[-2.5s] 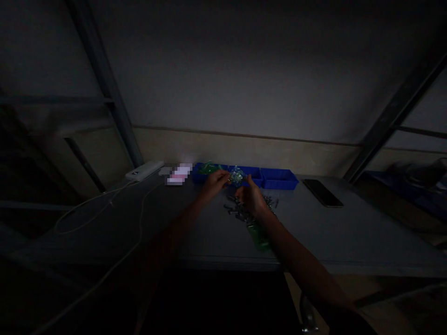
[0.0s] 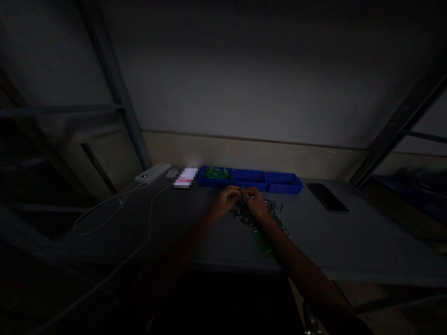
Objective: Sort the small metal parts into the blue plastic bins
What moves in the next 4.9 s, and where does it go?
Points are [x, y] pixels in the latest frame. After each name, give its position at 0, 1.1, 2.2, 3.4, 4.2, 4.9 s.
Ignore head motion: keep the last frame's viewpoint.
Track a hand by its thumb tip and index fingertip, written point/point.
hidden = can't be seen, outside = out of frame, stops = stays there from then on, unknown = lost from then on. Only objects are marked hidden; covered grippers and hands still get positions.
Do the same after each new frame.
small green plastic bag: [241, 192] [215, 173] [216, 171] hidden hidden hidden
small green plastic bag: [262, 241] hidden [260, 218] [236, 187] [234, 187] [238, 182]
left hand: [239, 197]/[241, 197] [236, 203]/[241, 204] [255, 221]/[262, 208] [231, 183]/[234, 191] [227, 181]/[232, 191] [233, 189]/[236, 186]
right hand: [240, 189]/[243, 196] [221, 177]/[216, 176] [244, 168]/[242, 170] [241, 193]/[235, 191] [241, 190]/[234, 186] [242, 187]/[241, 185]

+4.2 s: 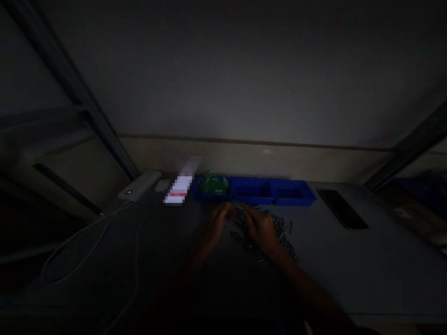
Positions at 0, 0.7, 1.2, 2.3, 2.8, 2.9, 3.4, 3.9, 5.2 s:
small green plastic bag: [238, 208] [243, 204] [235, 212] [216, 185] [216, 185] [216, 185] hidden hidden hidden
pile of small metal pins: [269, 236] [269, 236] [269, 236] [269, 236] [269, 236] [269, 236] [263, 235] [250, 225] [251, 219]
left hand: [229, 202]/[236, 211] [237, 212]/[240, 207] [227, 202]/[235, 213] [208, 189]/[211, 187] [207, 186]/[210, 180] [204, 187]/[207, 181] [254, 260]/[257, 222] [246, 242]/[251, 219] [225, 219]/[229, 218]

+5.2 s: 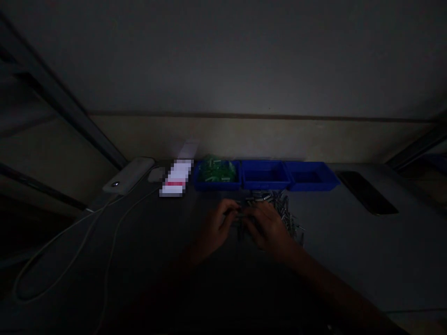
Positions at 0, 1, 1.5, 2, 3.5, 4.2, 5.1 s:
left hand: [234, 211]/[238, 209] [238, 217]/[239, 224] [242, 222]/[245, 231] [216, 173]/[216, 165] [241, 209]/[241, 222] [231, 216]/[234, 216] [235, 208]/[237, 211]
right hand: [245, 220]/[240, 214] [247, 226]/[247, 231] [249, 223]/[252, 236] [254, 215]/[252, 220] [254, 214]/[251, 213] [273, 177]/[269, 173] [245, 222]/[242, 219]

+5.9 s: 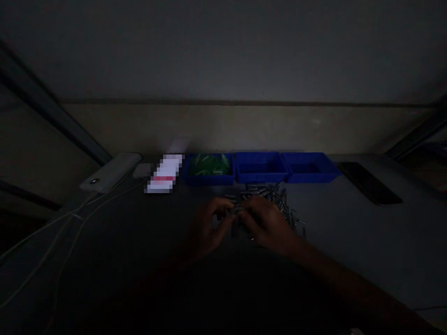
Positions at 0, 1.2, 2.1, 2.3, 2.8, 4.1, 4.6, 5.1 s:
small metal pin: [235, 212] [268, 167] [256, 161] stops
left hand: [232, 214]/[232, 210] [227, 208]/[233, 202] [227, 212]/[229, 210] [228, 210]/[230, 209] [233, 212]/[234, 199] [234, 213]/[236, 213] [230, 203]/[233, 203] [228, 203]/[231, 203]
right hand: [240, 213]/[238, 216] [268, 170]/[265, 169] [258, 154]/[258, 149] [268, 154]/[269, 157] [237, 220]/[233, 213] [268, 179]/[266, 169] [268, 179]/[266, 167] [250, 211]/[246, 200]

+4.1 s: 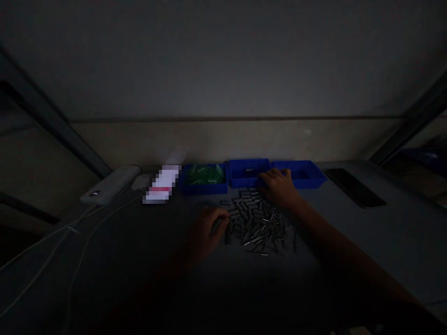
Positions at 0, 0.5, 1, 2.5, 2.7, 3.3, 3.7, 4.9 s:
small metal pin: hidden hidden hidden [246, 204] [244, 208] [260, 173] hidden [250, 171]
left hand: [227, 219]/[230, 220] [224, 211]/[227, 210] [222, 210]/[225, 211] [237, 212]/[239, 202] [237, 213]/[239, 211] [235, 215]/[237, 217] [231, 216]/[235, 216] [232, 211]/[234, 207]
right hand: [260, 187]/[258, 178] [260, 186]/[258, 176] [242, 217]/[238, 207] [253, 203]/[249, 202] [248, 209]/[244, 209] [262, 173]/[264, 175] [252, 168]/[254, 171] [242, 194]/[238, 191]

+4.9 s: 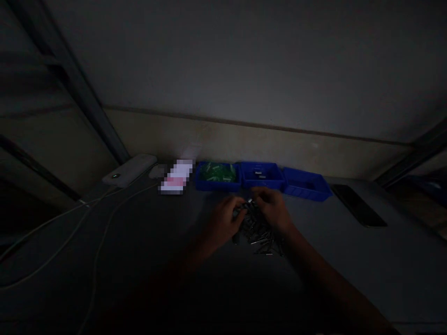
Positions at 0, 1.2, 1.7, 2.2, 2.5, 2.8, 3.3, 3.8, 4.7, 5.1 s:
small metal pin: [249, 201] [250, 208] [249, 216] [252, 211] [249, 211] [251, 216] [252, 213] stops
left hand: [244, 210]/[246, 207] [246, 209]/[248, 212] [245, 209]/[248, 214] [247, 215]/[251, 207] [247, 215]/[250, 212] [246, 213]/[249, 218] [249, 218]/[252, 213] [247, 212]/[249, 211] [246, 209]/[245, 218] [247, 210]/[246, 215]
right hand: [255, 196]/[250, 192] [256, 215]/[252, 214] [252, 222]/[249, 211] [260, 216]/[256, 216] [258, 217]/[254, 212] [258, 218]/[253, 217] [260, 215]/[256, 214] [259, 216]/[252, 213] [257, 217]/[254, 215] [255, 217]/[253, 210]

